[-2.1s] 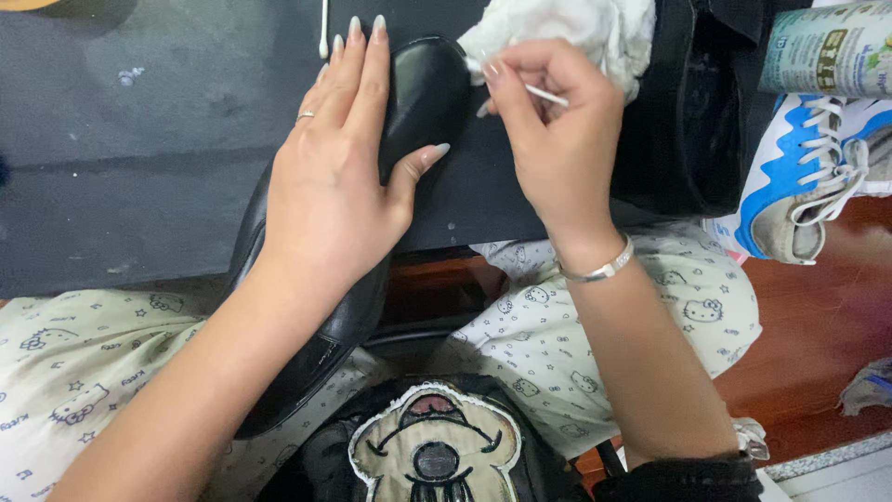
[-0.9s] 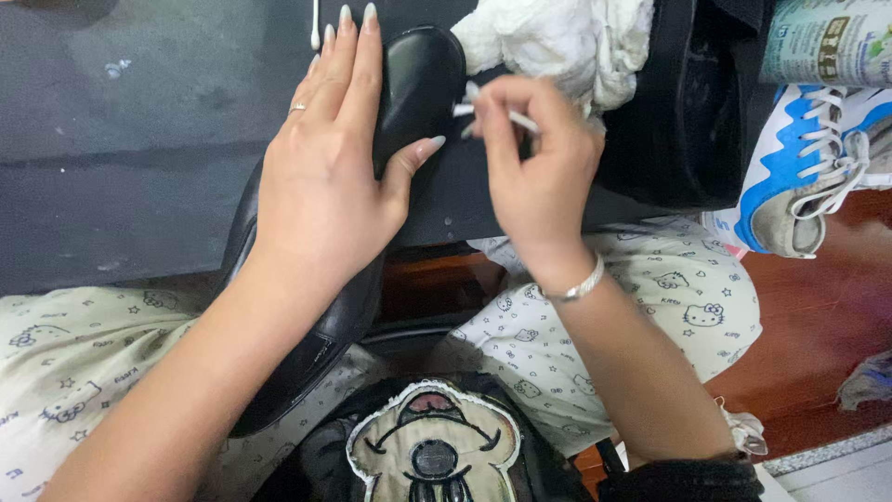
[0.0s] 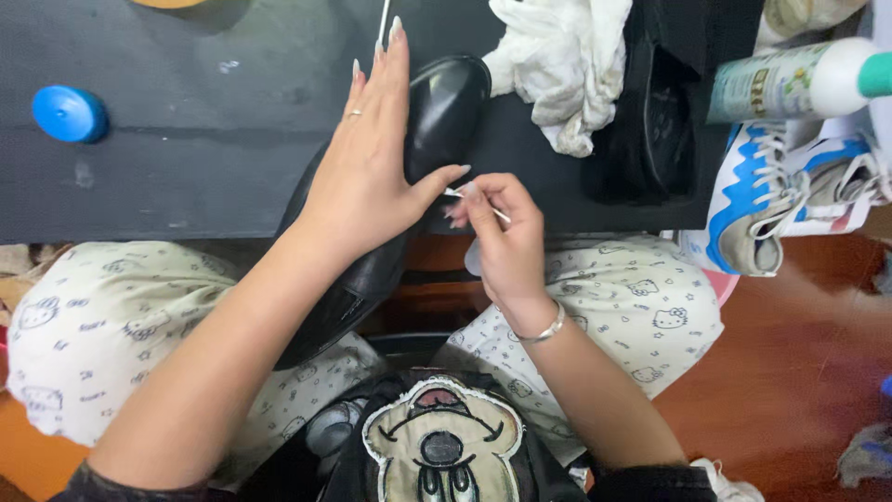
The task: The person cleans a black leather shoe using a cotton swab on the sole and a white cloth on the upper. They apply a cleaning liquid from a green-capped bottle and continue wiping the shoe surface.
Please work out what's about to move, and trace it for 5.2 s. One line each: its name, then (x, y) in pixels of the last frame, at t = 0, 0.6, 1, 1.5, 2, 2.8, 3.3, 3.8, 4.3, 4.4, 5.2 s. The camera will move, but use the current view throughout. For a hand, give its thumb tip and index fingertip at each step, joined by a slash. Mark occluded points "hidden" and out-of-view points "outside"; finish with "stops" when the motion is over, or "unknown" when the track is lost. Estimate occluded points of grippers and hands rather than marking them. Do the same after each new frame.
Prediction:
black leather shoe: (383, 216) (352, 206) (359, 214) (408, 249) (455, 181) (457, 176) (452, 177) (452, 176) (458, 178) stops
white cotton swab: (479, 205) (479, 200) (553, 190) (688, 181) (545, 217) (553, 189) (524, 160) (520, 268) (522, 295) (530, 275) (532, 281)
left hand: (460, 169)/(393, 31) (355, 297)/(341, 287) (335, 242)/(343, 213) (408, 329)/(419, 320) (419, 214)/(419, 185) (485, 154)/(461, 116) (485, 158)/(465, 95) (497, 161)/(467, 86) (508, 159)/(482, 83) (508, 161)/(478, 80) (516, 146)/(486, 68)
right hand: (470, 191)/(466, 194) (474, 182)/(469, 182) (556, 167)/(554, 172) (695, 184)/(701, 186) (557, 201)/(551, 208) (535, 179)/(542, 167) (521, 159)/(520, 149) (528, 280)/(517, 258) (532, 316)/(518, 285) (538, 293)/(530, 264) (547, 308)/(530, 280)

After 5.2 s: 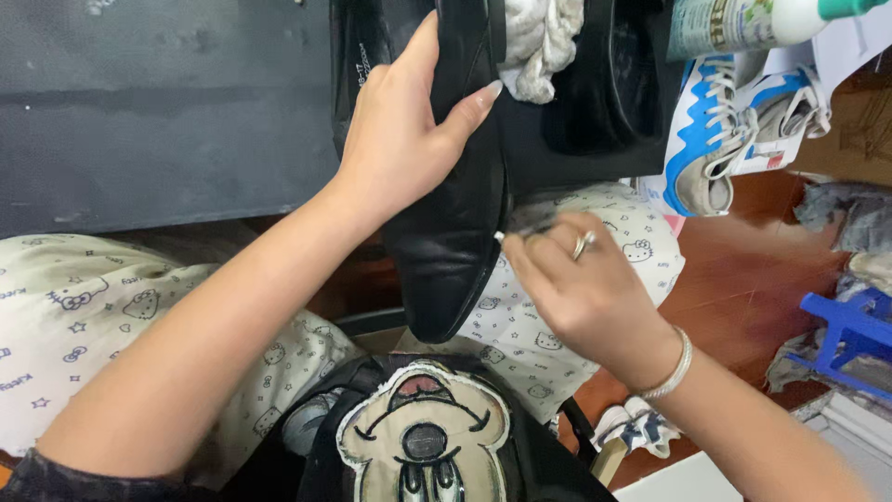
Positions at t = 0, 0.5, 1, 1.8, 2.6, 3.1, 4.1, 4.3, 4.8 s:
black leather shoe: (435, 139) (440, 150) (440, 153) (415, 150) (313, 86) (320, 73) (330, 95) stops
white cotton swab: (516, 244) (506, 273) (475, 328) (557, 242) (481, 109) stops
stained white cloth: (539, 42) (539, 42) (539, 42) (539, 42) outside (441, 56) (527, 184) (503, 171) (506, 153)
left hand: (490, 96)/(451, 5) (490, 91)/(457, 47) (490, 83)/(468, 54) (456, 63)/(421, 12) outside outside outside outside outside
right hand: (533, 271)/(514, 243) (519, 294)/(505, 263) (487, 346)/(474, 324) (550, 242)/(541, 234) (486, 9)/outside (474, 195)/(452, 175) (587, 209)/(589, 176) (539, 173)/(516, 139) (526, 129)/(554, 80)

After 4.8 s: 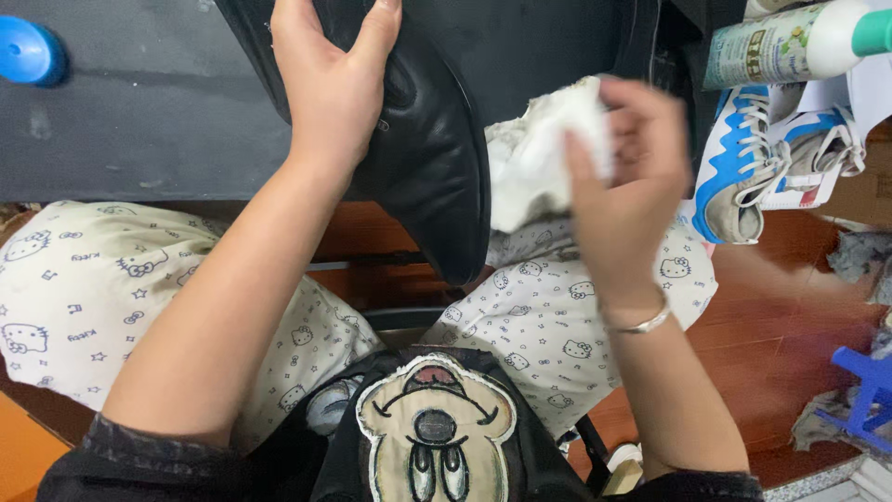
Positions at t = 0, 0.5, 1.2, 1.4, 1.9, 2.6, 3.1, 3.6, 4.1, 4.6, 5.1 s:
black leather shoe: (393, 95) (394, 98) (384, 101) (382, 105) (368, 102) (363, 102) (372, 106) (340, 85) (317, 71) (305, 72) (307, 78)
stained white cloth: (546, 153) (539, 150) (521, 173) (504, 166) (501, 172) (509, 157) (516, 169) (487, 136) (411, 84) (375, 3) (454, 87)
left hand: outside outside (386, 3)/outside (385, 5)/outside (370, 11)/outside (360, 14)/outside (371, 22)/outside (341, 30)/outside (286, 17)/(287, 5) (275, 12)/outside outside/(294, 13)
right hand: (565, 134)/(594, 91) (560, 146)/(589, 70) (488, 188)/(492, 175) (475, 156)/(490, 153) (472, 154)/(476, 149) (470, 214)/(484, 192) (479, 212)/(484, 199) (429, 78)/(453, 63) (327, 15)/(354, 2) outside (412, 180)/(433, 179)

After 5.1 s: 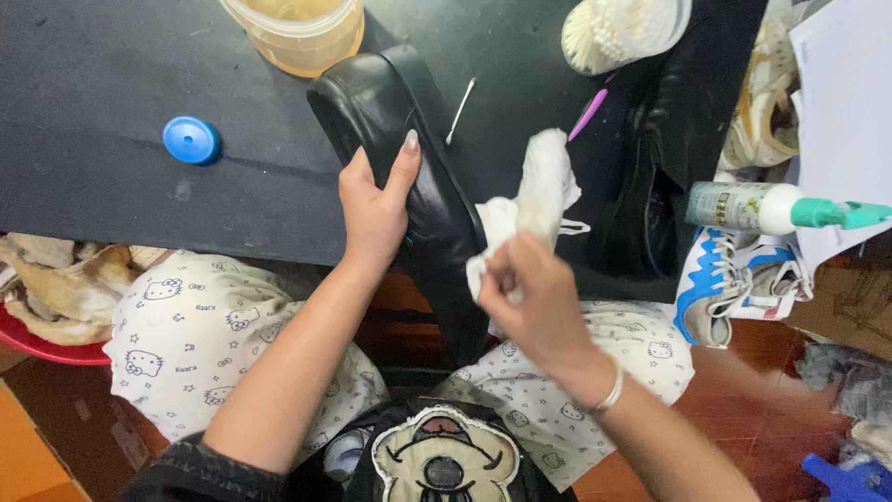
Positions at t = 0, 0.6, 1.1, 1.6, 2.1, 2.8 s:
black leather shoe: (415, 192) (424, 214) (351, 285) (374, 320) (529, 303) (481, 161)
stained white cloth: (527, 216) (562, 301) (544, 184) (577, 109) (588, 131) (588, 131)
left hand: (411, 140)/(413, 148) (409, 158)/(407, 157) (313, 201)/(357, 192) (341, 196)/(384, 200) (415, 247)/(454, 245) (413, 255)/(454, 241)
right hand: (484, 274)/(503, 277) (629, 305)/(646, 300) (513, 187)/(518, 158) (527, 136)/(531, 79) (468, 288)/(483, 232) (505, 258)/(503, 269)

